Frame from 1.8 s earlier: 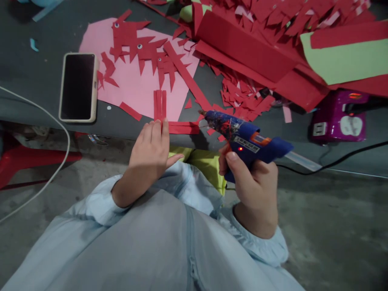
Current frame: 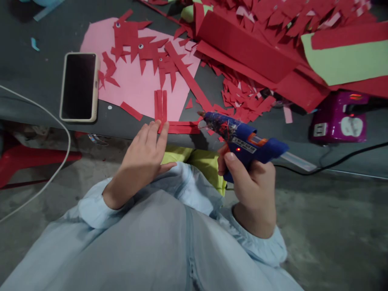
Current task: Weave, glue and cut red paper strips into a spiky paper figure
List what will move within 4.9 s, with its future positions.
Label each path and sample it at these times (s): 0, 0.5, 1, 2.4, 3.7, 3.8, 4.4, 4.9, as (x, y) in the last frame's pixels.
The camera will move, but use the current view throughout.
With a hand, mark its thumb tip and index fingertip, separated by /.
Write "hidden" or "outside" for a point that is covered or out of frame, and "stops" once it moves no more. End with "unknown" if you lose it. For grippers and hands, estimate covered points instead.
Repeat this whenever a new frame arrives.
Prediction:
blue hot glue gun: (244, 141) (244, 142) (244, 141) (238, 136) (232, 129) (232, 128) (230, 127) (221, 132)
left hand: (178, 163)/(170, 125) (179, 161)/(174, 129) (179, 163)/(176, 132) (163, 142)/(164, 132) (154, 103)/(162, 85) (155, 102)/(162, 85) (157, 94)/(165, 83) (149, 134)/(158, 132)
right hand: (223, 154)/(218, 156) (223, 155)/(218, 155) (223, 155)/(217, 155) (217, 151)/(214, 152) (212, 143)/(210, 144) (212, 142)/(209, 144) (211, 142)/(209, 144) (205, 146)/(203, 150)

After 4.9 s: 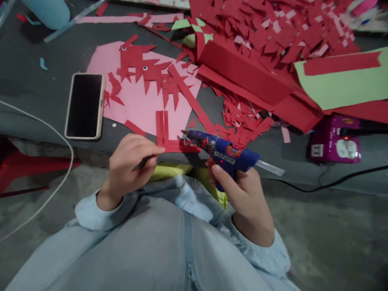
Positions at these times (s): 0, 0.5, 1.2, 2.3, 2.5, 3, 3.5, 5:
blue hot glue gun: (225, 153) (204, 159) (203, 159) (203, 155) (203, 154) (208, 151) (207, 151) (232, 141)
L-shaped woven red paper strips: (166, 143) (165, 145) (165, 145) (163, 145) (162, 146) (158, 146) (166, 146) (168, 146)
left hand: (155, 156)/(165, 155) (161, 179)/(169, 180) (161, 180)/(167, 181) (158, 178)/(165, 180) (155, 177)/(163, 179) (143, 168)/(147, 165) (164, 161)/(169, 150) (167, 160)/(170, 149)
right hand: (209, 167)/(207, 169) (194, 171)/(202, 183) (193, 170)/(206, 187) (194, 167)/(208, 181) (195, 166)/(207, 179) (197, 164)/(209, 181) (196, 164)/(207, 179) (216, 155)/(213, 162)

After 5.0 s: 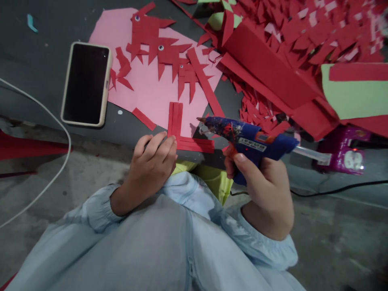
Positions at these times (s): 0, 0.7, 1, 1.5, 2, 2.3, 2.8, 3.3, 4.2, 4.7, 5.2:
blue hot glue gun: (252, 141) (263, 145) (264, 147) (263, 147) (265, 149) (266, 150) (270, 151) (286, 152) (292, 151) (290, 151) (297, 153)
left hand: (176, 155)/(181, 143) (177, 155)/(180, 144) (178, 156)/(179, 145) (174, 156)/(174, 144) (172, 151)/(174, 138) (174, 151)/(175, 138) (174, 150)/(175, 137) (172, 150)/(174, 138) (173, 148)/(172, 137) (166, 147)/(170, 134) (180, 144)/(161, 136)
right hand: (232, 155)/(226, 162) (240, 158)/(234, 167) (241, 159)/(236, 169) (241, 161)/(233, 165) (242, 161)/(235, 168) (243, 163)/(240, 177) (246, 165)/(243, 181) (262, 166)/(253, 169) (289, 165)/(256, 163) (286, 163)/(256, 161) (289, 169)/(260, 164)

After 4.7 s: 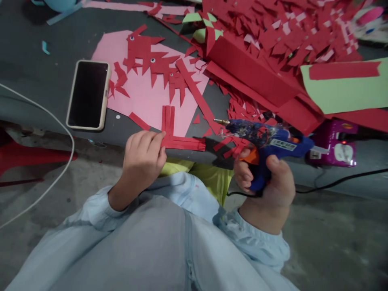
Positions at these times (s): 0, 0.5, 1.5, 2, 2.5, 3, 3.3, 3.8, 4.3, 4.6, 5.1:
blue hot glue gun: (270, 144) (277, 146) (313, 155) (323, 157) (308, 153) (315, 151) (318, 151) (311, 150) (301, 148) stops
L-shaped woven red paper strips: (171, 140) (171, 140) (199, 148) (243, 170) (246, 173) (247, 172) (243, 171) (242, 170) (240, 169) stops
left hand: (161, 147)/(164, 135) (174, 145)/(157, 137) (201, 153)/(183, 137) (247, 174)/(214, 157) (242, 177)/(219, 163) (240, 178)/(218, 165) (236, 177)/(218, 165) (236, 180)/(219, 166) (236, 179)/(217, 164) (238, 173)/(223, 165) (251, 175)/(224, 167)
right hand: (267, 155)/(244, 156) (271, 161)/(248, 159) (260, 162)/(265, 160) (265, 167)/(257, 163) (245, 169)/(245, 158) (249, 166)/(251, 162) (258, 161)/(256, 166) (243, 165)/(251, 162) (238, 166)/(247, 160) (234, 168)/(241, 158) (239, 162)/(250, 150)

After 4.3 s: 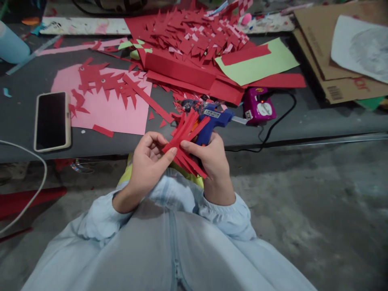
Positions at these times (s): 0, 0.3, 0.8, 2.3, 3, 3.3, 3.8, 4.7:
blue hot glue gun: (210, 116) (208, 117) (210, 117) (229, 111) (230, 110) (217, 115) (207, 118) (205, 117)
L-shaped woven red paper strips: (181, 145) (181, 143) (180, 143) (174, 137) (160, 135) (162, 136) (163, 136) (168, 134)
left hand: (180, 153)/(163, 146) (180, 148)/(171, 146) (184, 145)/(171, 147) (162, 143)/(163, 138) (154, 141)/(150, 130) (160, 142)/(150, 128) (162, 143)/(153, 129) (166, 146)/(161, 137)
right hand: (178, 143)/(188, 137) (175, 145)/(184, 137) (178, 139)/(189, 130) (193, 128)/(203, 128) (185, 135)/(200, 118) (173, 140)/(185, 126) (170, 144)/(178, 139) (167, 141)/(180, 124)

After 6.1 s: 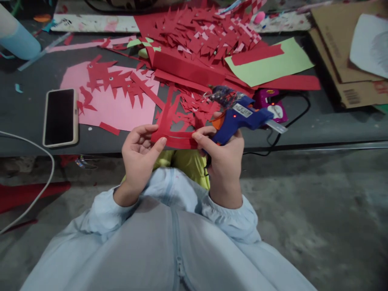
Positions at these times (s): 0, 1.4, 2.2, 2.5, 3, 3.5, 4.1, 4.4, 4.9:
blue hot glue gun: (239, 113) (214, 118) (238, 117) (241, 121) (240, 125) (221, 129) (196, 131) stops
L-shaped woven red paper strips: (168, 136) (157, 138) (142, 134) (131, 130) (136, 127) (135, 133) stops
left hand: (168, 140)/(155, 128) (154, 141)/(146, 127) (141, 138)/(131, 125) (132, 131)/(121, 121) (135, 130)/(128, 118) (125, 134)/(128, 125) (132, 147)/(139, 135) (134, 148)/(138, 138) (138, 144)/(137, 141)
right hand: (194, 134)/(209, 119) (173, 146)/(183, 125) (196, 143)/(213, 125) (198, 147)/(214, 130) (203, 144)/(210, 140) (193, 147)/(203, 149) (178, 147)/(183, 143) (176, 147)/(181, 147) (177, 148)/(184, 153)

